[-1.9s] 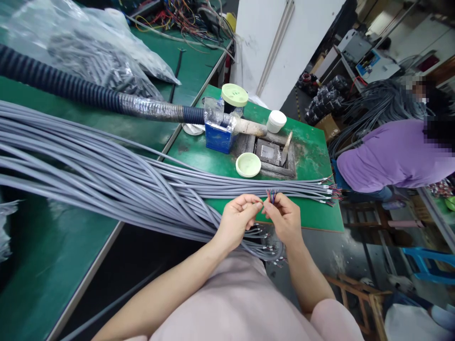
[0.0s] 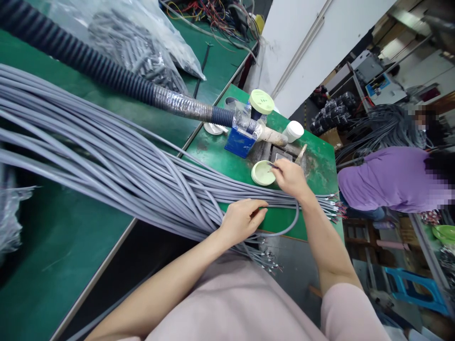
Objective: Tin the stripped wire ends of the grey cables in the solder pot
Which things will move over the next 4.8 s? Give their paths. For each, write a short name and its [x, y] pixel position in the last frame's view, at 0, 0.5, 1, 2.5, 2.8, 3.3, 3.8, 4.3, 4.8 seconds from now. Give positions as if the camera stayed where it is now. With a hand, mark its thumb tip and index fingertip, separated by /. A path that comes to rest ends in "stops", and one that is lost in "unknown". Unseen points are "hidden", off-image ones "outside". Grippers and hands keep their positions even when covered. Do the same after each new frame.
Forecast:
grey cable with stripped ends: [293, 224] [290, 210] [288, 209] [303, 218] hidden hidden hidden hidden hidden
grey cable with stripped ends: hidden hidden hidden hidden [296, 245] [273, 288] [278, 291] [277, 290] [276, 286]
left hand: [265, 210]/[269, 206] [265, 211]/[270, 208] [265, 212]/[270, 208] [276, 218]/[273, 213] [277, 247]/[275, 248] [282, 232]/[277, 239] [278, 235]/[278, 229] [275, 234]/[272, 230] [278, 231]/[273, 230]
right hand: [274, 169]/[273, 171] [289, 163]/[289, 164] [287, 163]/[287, 165] [286, 262]/[278, 262] [321, 236]/[311, 226] [275, 268]/[266, 258] [281, 259]/[269, 257] [279, 256]/[267, 255] [279, 254]/[267, 253]

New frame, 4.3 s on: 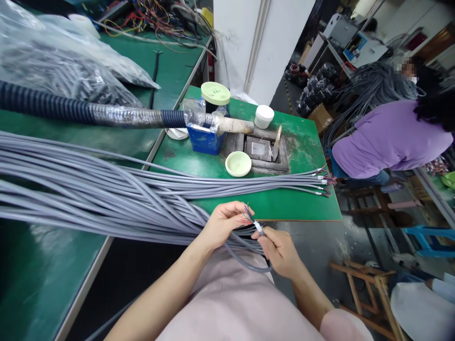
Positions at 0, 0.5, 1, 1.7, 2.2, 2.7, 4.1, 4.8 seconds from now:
grey cable with stripped ends: [260, 270] [259, 267] [268, 242] [278, 246] [278, 247] [276, 245] [273, 208] [279, 198]
left hand: [251, 218]/[249, 215] [252, 215]/[249, 215] [266, 216]/[262, 218] [270, 216]/[269, 220] [268, 219]/[270, 219] [265, 216]/[263, 217] [238, 202]/[239, 202] [239, 202]/[239, 202]
right hand: [260, 238]/[251, 241] [261, 237]/[251, 238] [259, 228]/[260, 210] [277, 222]/[276, 217] [276, 219]/[272, 220] [273, 214]/[271, 217] [248, 156]/[250, 160] [269, 147]/[271, 151]

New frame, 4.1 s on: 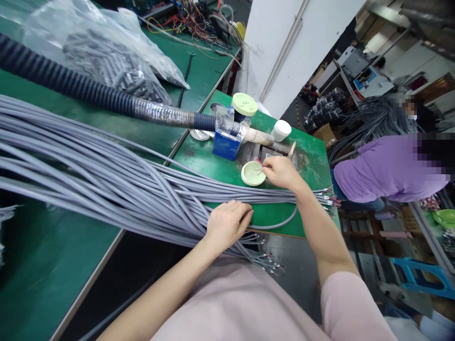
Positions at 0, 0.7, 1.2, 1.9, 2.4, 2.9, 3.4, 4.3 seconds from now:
grey cable with stripped ends: [283, 224] [285, 213] [285, 213] [297, 260] [294, 270] [290, 262] [282, 279] [282, 268]
left hand: [251, 212]/[250, 212] [251, 213]/[251, 212] [252, 212]/[251, 211] [281, 224]/[280, 215] [278, 221]/[277, 226] [280, 230]/[285, 232] [285, 249]/[287, 255] [263, 220]/[269, 222]
right hand: [265, 168]/[265, 172] [281, 161]/[283, 165] [281, 161]/[284, 165] [285, 215]/[284, 220] [280, 242]/[273, 254] [292, 232]/[292, 241] [296, 211]/[292, 220] [283, 232]/[273, 225]

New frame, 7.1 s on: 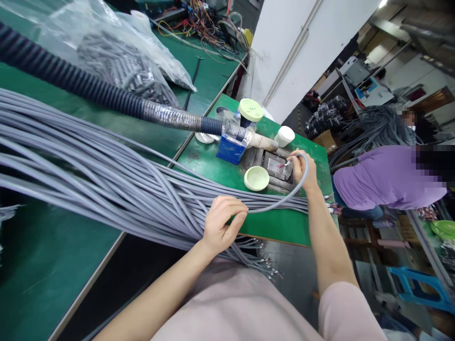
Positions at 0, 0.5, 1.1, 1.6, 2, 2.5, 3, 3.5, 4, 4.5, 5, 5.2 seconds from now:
grey cable with stripped ends: [284, 200] [301, 291] [287, 288] [285, 289] [287, 291] [285, 289] [298, 259] [290, 224] [289, 220] [290, 220] [304, 245] [314, 262]
left hand: [242, 214]/[248, 212] [281, 228]/[283, 241] [284, 243]/[279, 250] [277, 237]/[273, 241] [277, 234]/[273, 238] [275, 232]/[271, 234] [270, 229]/[270, 227] [251, 218]/[255, 215] stops
right hand: [294, 157]/[290, 157] [290, 253]/[285, 248] [281, 255]/[280, 269] [278, 251]/[272, 250] [278, 241]/[279, 236] [278, 232]/[278, 234] [289, 197]/[288, 202] [284, 170]/[291, 174] [281, 170]/[286, 171] [281, 169]/[287, 170] [303, 190]/[304, 193] [325, 212]/[325, 215]

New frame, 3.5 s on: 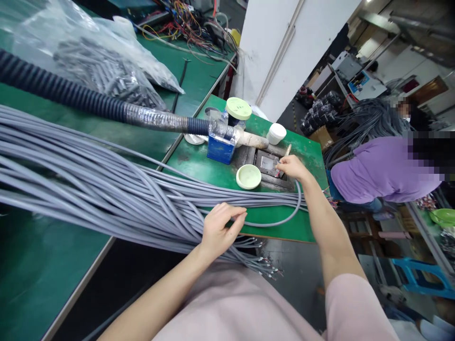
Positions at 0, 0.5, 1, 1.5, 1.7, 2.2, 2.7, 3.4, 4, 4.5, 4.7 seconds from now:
grey cable with stripped ends: [286, 221] [284, 216] [285, 215] [302, 242] [317, 262] [329, 290] [321, 293] [312, 218] stops
grey cable with stripped ends: hidden hidden hidden hidden hidden hidden hidden [263, 261] [287, 262] [267, 292] [264, 294]
left hand: [243, 216]/[247, 213] [244, 217]/[248, 214] [245, 216]/[248, 214] [244, 217]/[246, 215] [244, 217]/[246, 215] [254, 225]/[257, 223] [253, 224]/[255, 220] [258, 207]/[257, 204] [268, 244]/[271, 234] [282, 241]/[278, 246] [271, 225]/[270, 223]
right hand: [276, 167]/[284, 170] [275, 167]/[279, 167] [274, 166]/[280, 166] [294, 185]/[296, 188] [315, 205]/[316, 209] [319, 231]/[317, 232] [316, 237]/[313, 232] [273, 262]/[267, 261] [293, 249]/[280, 242] [274, 253]/[267, 260] [274, 252]/[266, 258]

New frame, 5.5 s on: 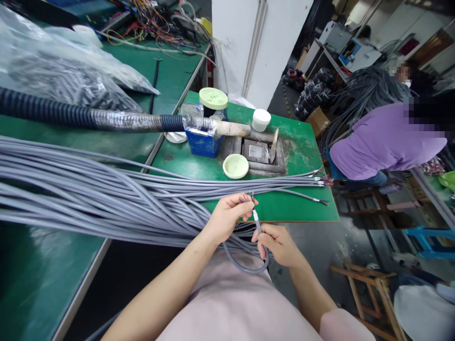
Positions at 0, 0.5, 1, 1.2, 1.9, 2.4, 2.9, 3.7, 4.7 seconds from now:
grey cable with stripped ends: [253, 271] [254, 271] [255, 272] [258, 267] [264, 265] [281, 245] [277, 222] [266, 236] [269, 226]
left hand: [255, 204]/[254, 206] [254, 203]/[253, 207] [251, 206]/[248, 207] [253, 209]/[250, 210] [253, 214]/[259, 209] [234, 209]/[239, 202] [223, 201]/[227, 197] [234, 191]/[239, 199] [216, 191]/[219, 188]
right hand: [257, 234]/[254, 244] [257, 235]/[254, 245] [259, 231]/[255, 240] [261, 226]/[259, 213] [262, 216]/[257, 201] [263, 186]/[257, 179] [243, 165]/[241, 164] [239, 195]/[230, 191] [240, 168]/[237, 166]

